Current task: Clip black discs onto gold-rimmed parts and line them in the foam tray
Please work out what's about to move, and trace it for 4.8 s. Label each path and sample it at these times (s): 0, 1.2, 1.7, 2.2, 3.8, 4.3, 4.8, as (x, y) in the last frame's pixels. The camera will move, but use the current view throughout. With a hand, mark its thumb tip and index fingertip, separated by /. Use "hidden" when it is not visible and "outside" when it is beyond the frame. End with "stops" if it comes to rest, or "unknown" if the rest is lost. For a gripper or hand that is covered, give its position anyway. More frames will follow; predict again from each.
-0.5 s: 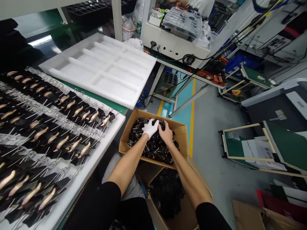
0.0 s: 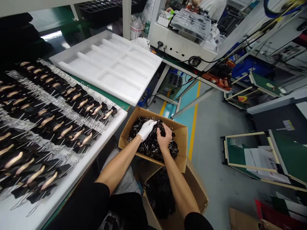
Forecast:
first handful of black binder clips: (160, 128) (145, 131) (152, 115) outside outside stops
left hand: (156, 122)/(157, 124) (143, 123)/(146, 124) (135, 105)/(151, 109) unknown
right hand: (160, 129)/(162, 124) (142, 129)/(142, 125) (136, 123)/(138, 112) unknown

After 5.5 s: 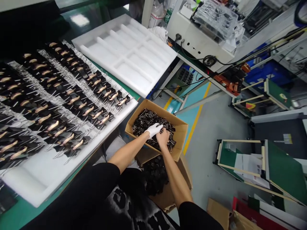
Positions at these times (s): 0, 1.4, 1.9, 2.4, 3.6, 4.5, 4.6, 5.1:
second handful of black binder clips: (161, 131) (162, 113) hidden outside outside hidden hidden hidden
left hand: (165, 124)/(161, 124) (146, 101)/(157, 107) unknown
right hand: (159, 129)/(162, 128) (144, 113)/(152, 106) unknown

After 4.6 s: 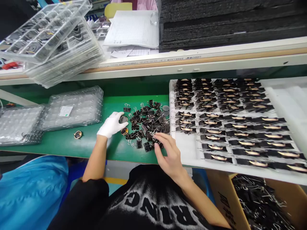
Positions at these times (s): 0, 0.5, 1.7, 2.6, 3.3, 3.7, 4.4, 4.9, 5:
gold-rimmed part with black disc: (123, 119) (129, 117) (178, 146) (187, 149) (184, 149) (182, 151) (184, 142) (189, 143) (199, 143)
black binder clip: hidden hidden (146, 98) (177, 135) (177, 136) (177, 138) (172, 142) (179, 144) (189, 148)
left hand: (127, 122)/(124, 115) (132, 122)/(130, 114) (152, 100)/(151, 98) (177, 135)/(174, 135) (173, 143)/(165, 142) (176, 146)/(162, 144) (164, 144)/(151, 147) (165, 132)/(156, 135) (164, 112)/(154, 116)
right hand: (157, 144)/(153, 136) (160, 144)/(159, 134) (178, 147)/(176, 143) (188, 150)/(183, 145) (186, 150)/(182, 145) (183, 152)/(181, 145) (183, 143)/(183, 138) (187, 144)/(187, 139) (197, 143)/(192, 140)

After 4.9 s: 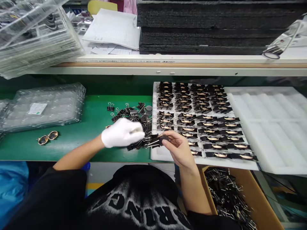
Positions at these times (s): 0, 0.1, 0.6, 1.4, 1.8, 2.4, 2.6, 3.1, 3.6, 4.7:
gold-rimmed part with black disc: (164, 139) (172, 138) (171, 144) (170, 144) (176, 143) (175, 150) (174, 152) (143, 168) (108, 153) (82, 122)
black binder clip: (155, 141) (164, 144) (167, 149) (162, 149) (184, 148) (184, 152) (183, 154) (151, 168) (116, 154) (77, 126)
black binder clip: hidden hidden (139, 103) (159, 132) (156, 134) (160, 149) (159, 151) (100, 137) (98, 133) (93, 126)
left hand: (143, 130)/(136, 133) (143, 111)/(135, 115) (142, 102)/(136, 104) (157, 138)/(148, 139) (152, 138)/(145, 140) (157, 156)/(145, 150) (156, 158)/(144, 151) (98, 135)/(92, 145) (96, 128)/(98, 124) (79, 125)/(83, 130)
right hand: (162, 140)/(162, 135) (169, 138)/(167, 136) (171, 141)/(168, 142) (165, 144)/(162, 141) (171, 143)/(169, 139) (167, 155)/(166, 153) (165, 155)/(164, 154) (140, 169)/(138, 169) (105, 156)/(104, 157) (90, 108)/(91, 108)

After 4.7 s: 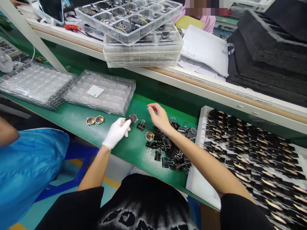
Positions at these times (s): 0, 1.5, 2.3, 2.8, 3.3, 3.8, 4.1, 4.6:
gold-rimmed part with black disc: (133, 118) (139, 130) (141, 129) (142, 124) (210, 163) (250, 203) (244, 200) (216, 168)
black binder clip: (128, 121) (136, 135) (138, 134) (138, 129) (203, 163) (243, 196) (237, 194) (210, 166)
black binder clip: (141, 127) (144, 126) (143, 125) (146, 118) (221, 164) (259, 216) (251, 209) (223, 172)
left hand: (132, 120)/(130, 126) (134, 133)/(134, 132) (138, 131)/(137, 130) (142, 130)/(140, 127) (203, 169)/(202, 158) (227, 185)/(229, 182) (234, 191)/(239, 185) (214, 172)/(205, 161)
right hand: (146, 109)/(144, 108) (144, 111)/(141, 104) (145, 112)/(140, 104) (148, 101)/(147, 95) (221, 177)/(226, 166) outside/(272, 191) (245, 210)/(253, 195) (260, 216)/(279, 216)

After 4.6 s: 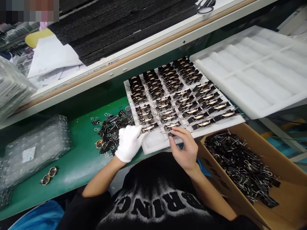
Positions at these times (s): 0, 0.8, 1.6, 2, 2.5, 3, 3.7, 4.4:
gold-rimmed round part: (99, 144) hidden (94, 146) (124, 137) (132, 140) (127, 140) (127, 147) (124, 149)
black disc: hidden hidden hidden hidden (124, 107) (127, 139) (129, 145) (125, 146)
black binder clip: hidden hidden hidden hidden hidden hidden (111, 120) (121, 145)
left hand: (146, 133)/(142, 129) (113, 139)/(114, 132) (94, 144)/(96, 144) (116, 114)/(120, 116) (126, 110)/(123, 107) (131, 143)/(128, 131) (112, 116)/(108, 120) (125, 151)/(110, 151)
right hand: (172, 138)/(170, 132) (147, 143)/(140, 139) (116, 157)/(106, 153) (124, 136)/(125, 130) (135, 140)/(134, 132) (128, 140)/(129, 132) (128, 145)/(128, 141) (125, 151)/(123, 150)

